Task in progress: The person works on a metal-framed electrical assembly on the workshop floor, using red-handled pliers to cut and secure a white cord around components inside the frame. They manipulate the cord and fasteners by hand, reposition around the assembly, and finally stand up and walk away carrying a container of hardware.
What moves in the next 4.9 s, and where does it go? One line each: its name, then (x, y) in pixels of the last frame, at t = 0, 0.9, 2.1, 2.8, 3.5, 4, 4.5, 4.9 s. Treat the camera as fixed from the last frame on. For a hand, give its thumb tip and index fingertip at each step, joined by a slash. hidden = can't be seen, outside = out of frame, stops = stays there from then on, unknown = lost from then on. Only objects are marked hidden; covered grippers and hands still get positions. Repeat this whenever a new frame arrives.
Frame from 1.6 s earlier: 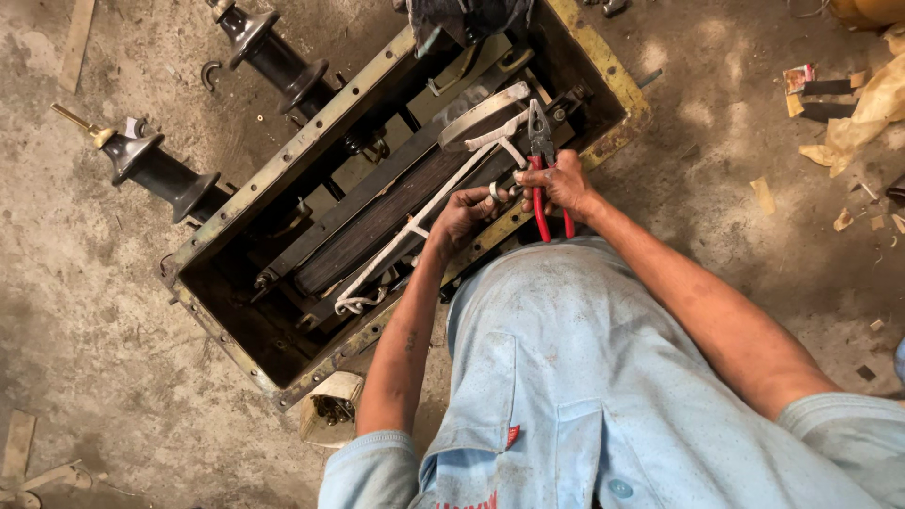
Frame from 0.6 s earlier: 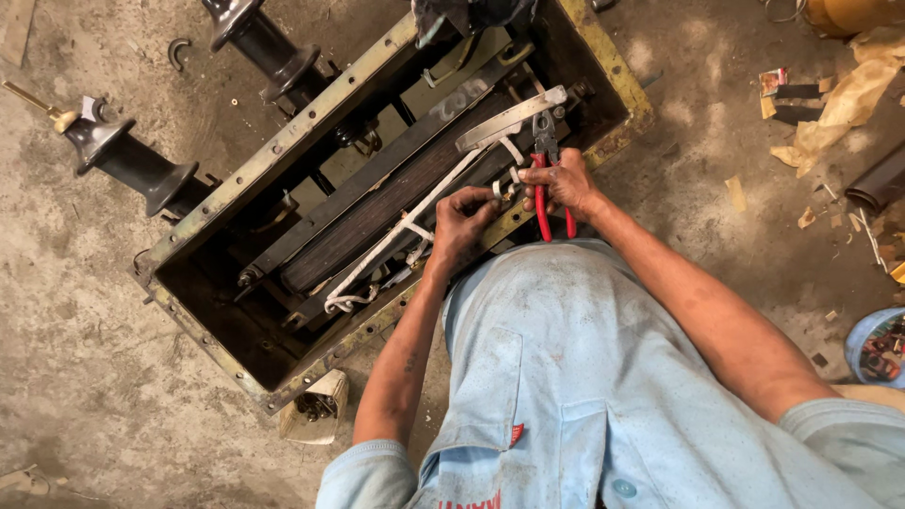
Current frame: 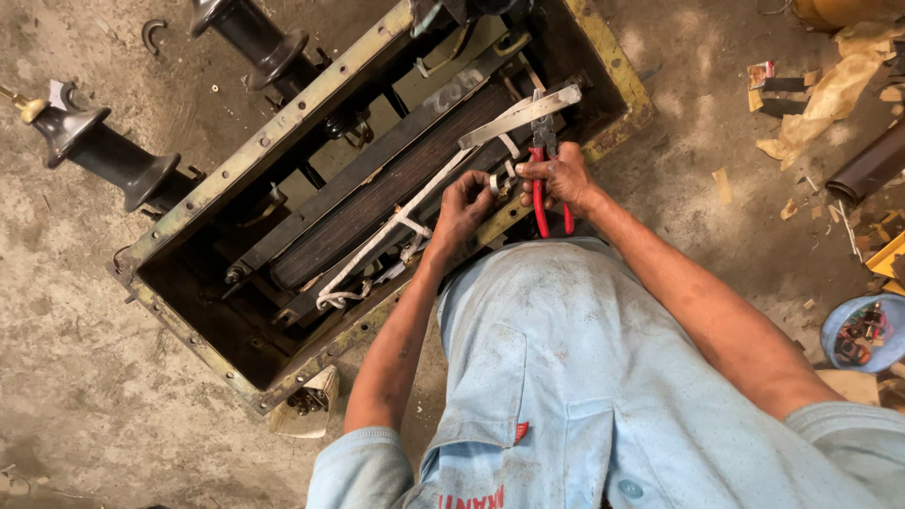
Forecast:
red-handled pliers: (546, 167) (547, 166) (545, 167) (544, 169) (542, 168) (600, 176) (623, 184) (553, 200)
white wrapped cord with metal strip end: (441, 178) (440, 179) (439, 177) (437, 180) (444, 174) (430, 187) (441, 187) (430, 194)
left hand: (492, 188)/(493, 187) (494, 191)/(496, 189) (498, 194)/(501, 190) (494, 192)/(495, 195) (489, 188)/(492, 182) (433, 180)/(440, 168) (603, 190)/(600, 159) (497, 190)/(484, 165)
right hand: (520, 167)/(529, 170) (520, 166)/(529, 167) (517, 166)/(526, 169) (518, 169)/(525, 169) (517, 169)/(523, 170) (603, 193)/(577, 166) (620, 210)/(598, 175) (595, 227)/(588, 208)

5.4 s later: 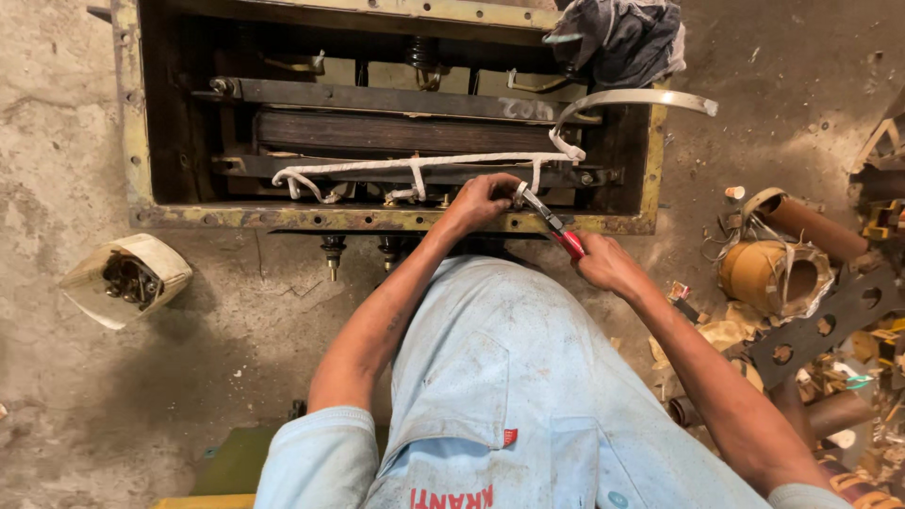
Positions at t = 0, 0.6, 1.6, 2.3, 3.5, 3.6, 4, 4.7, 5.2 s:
red-handled pliers: (557, 228) (554, 223) (564, 231) (550, 223) (562, 289) (553, 288) (579, 275) (532, 261) (466, 220)
white wrapped cord with metal strip end: (452, 158) (448, 161) (442, 154) (433, 137) (459, 160) (458, 161) (487, 152) (458, 166) (477, 158)
left hand: (509, 202)/(526, 180) (514, 205)/(528, 180) (515, 214)/(532, 194) (513, 218)/(525, 205) (481, 200)/(489, 190) (478, 194)/(484, 183) (512, 189)/(501, 183) (451, 157)/(449, 163) (458, 177)/(467, 165)
right hand: (576, 256)/(571, 245) (580, 251)/(569, 238) (598, 277)/(574, 257) (593, 254)/(556, 250) (584, 331)/(547, 294) (571, 332)/(539, 298) (599, 320)/(559, 273) (547, 308)/(517, 264) (471, 255)/(448, 226)

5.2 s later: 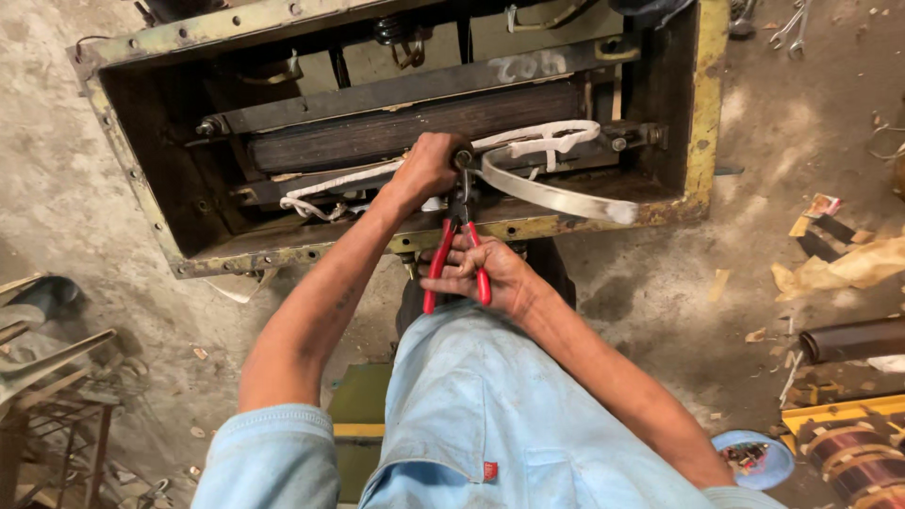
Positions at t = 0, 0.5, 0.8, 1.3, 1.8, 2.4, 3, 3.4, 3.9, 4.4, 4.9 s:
red-handled pliers: (461, 229) (458, 225) (462, 221) (456, 217) (450, 212) (472, 231) (490, 232) (475, 206) (523, 238) (527, 228) (526, 229)
white wrapped cord with metal strip end: (474, 144) (485, 147) (493, 148) (487, 149) (480, 150) (466, 164) (461, 165) (471, 163) stops
left hand: (459, 166)/(469, 148) (469, 179)/(478, 166) (468, 181)/(478, 169) (466, 178)/(487, 158) (458, 187)/(479, 165) (464, 201)/(472, 166) (445, 201)/(461, 175) (456, 194)/(467, 184) (450, 202)/(461, 188) (452, 213)/(452, 207) (442, 197)/(445, 199)
right hand: (466, 272)/(444, 236) (448, 246)/(439, 231) (450, 231)/(443, 218) (443, 225)/(441, 195) (441, 216)/(434, 203) (453, 221)/(460, 225) (470, 228)/(475, 230) (473, 217)/(466, 219) (548, 257)/(542, 245) stops

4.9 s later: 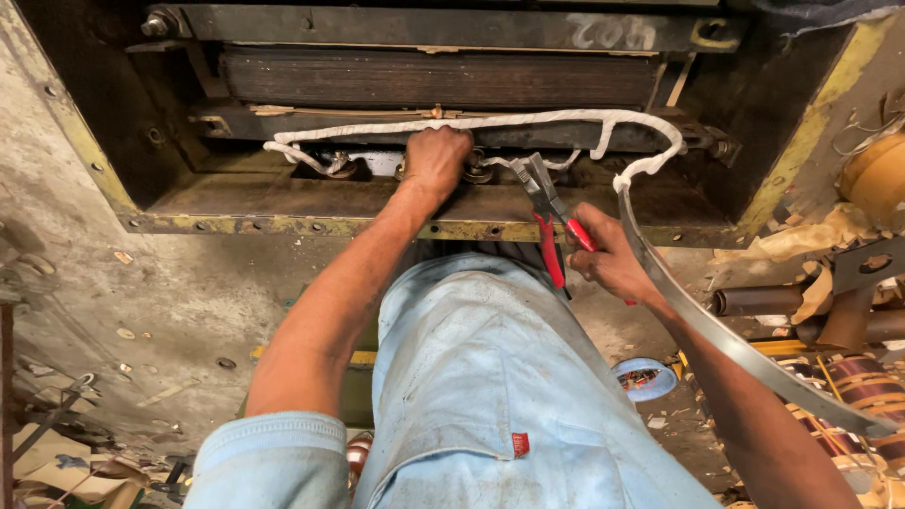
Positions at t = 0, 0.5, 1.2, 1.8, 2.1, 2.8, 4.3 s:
red-handled pliers: (559, 222) (555, 220) (564, 208) (565, 237) (570, 231) (556, 241) (559, 90)
white wrapped cord with metal strip end: (495, 120) (495, 123) (499, 129) (500, 132) (499, 133) (495, 136) (360, 116)
left hand: (452, 150)/(456, 153) (465, 148)/(465, 141) (473, 165)/(469, 177) (471, 173)/(469, 161) (469, 186)/(465, 173) (468, 184)/(467, 176) (403, 77)/(429, 63)
right hand: (574, 263)/(579, 243) (575, 266)/(564, 230) (574, 255)/(566, 224) (565, 263)/(564, 247) (575, 242)/(574, 231) (562, 246)/(570, 239) (585, 73)/(591, 29)

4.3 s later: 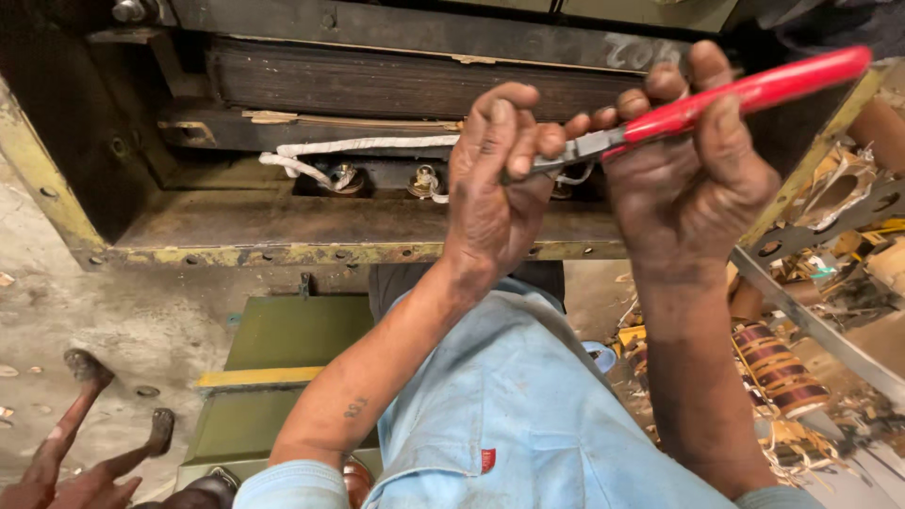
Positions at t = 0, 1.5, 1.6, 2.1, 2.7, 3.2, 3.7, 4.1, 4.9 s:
red-handled pliers: (665, 123) (629, 170) (633, 170) (630, 169) (618, 142) (610, 142) (596, 119) (563, 150) (504, 126)
white wrapped cord with metal strip end: (438, 140) (516, 151) (514, 152) (514, 150) (511, 148) (509, 145) (503, 145) (503, 141) (495, 144)
left hand: (495, 100)/(527, 87) (489, 194)/(488, 201) (486, 193)/(485, 201) (483, 191)/(487, 192) (484, 186)/(486, 187) (483, 181)/(485, 183) (482, 178)/(483, 182) (489, 175)/(488, 181) (489, 172)/(487, 176)
right hand: (712, 112)/(699, 63) (608, 166)/(613, 151) (616, 167)/(623, 152) (612, 174)/(642, 141) (614, 165)/(621, 121) (594, 139)/(637, 83) (582, 130)/(592, 104) (553, 153)/(565, 126) (492, 140)/(506, 94)

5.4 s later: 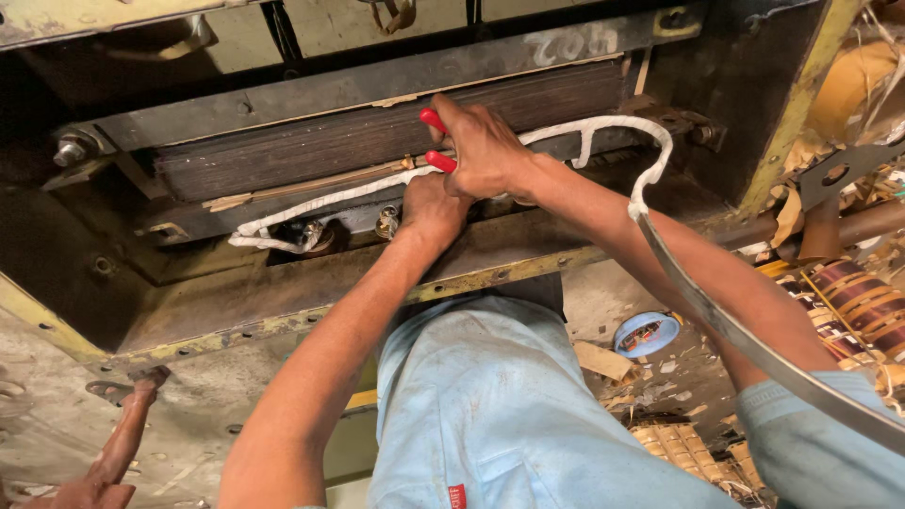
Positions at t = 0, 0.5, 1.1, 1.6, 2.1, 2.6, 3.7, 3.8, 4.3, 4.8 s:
red-handled pliers: (441, 146) (448, 150) (540, 103) (512, 119) (511, 119) (559, 133) (533, 130) (541, 109) (512, 111) (523, 120)
left hand: (457, 193)/(459, 200) (456, 196)/(457, 198) (446, 202)/(447, 200) (447, 198)/(449, 199) (441, 202)/(442, 204) (439, 192)/(440, 194) (444, 208)/(441, 214) (445, 206)/(441, 209) (444, 208)/(446, 208) (449, 207)/(451, 203)
right hand: (451, 177)/(445, 130) (447, 162)/(435, 113) (529, 113)/(524, 48) (501, 123)/(472, 67) (502, 139)/(473, 52) (548, 145)/(563, 46) (522, 168)/(497, 88) (521, 124)/(517, 62) (489, 116)/(492, 75) (506, 125)/(520, 100)

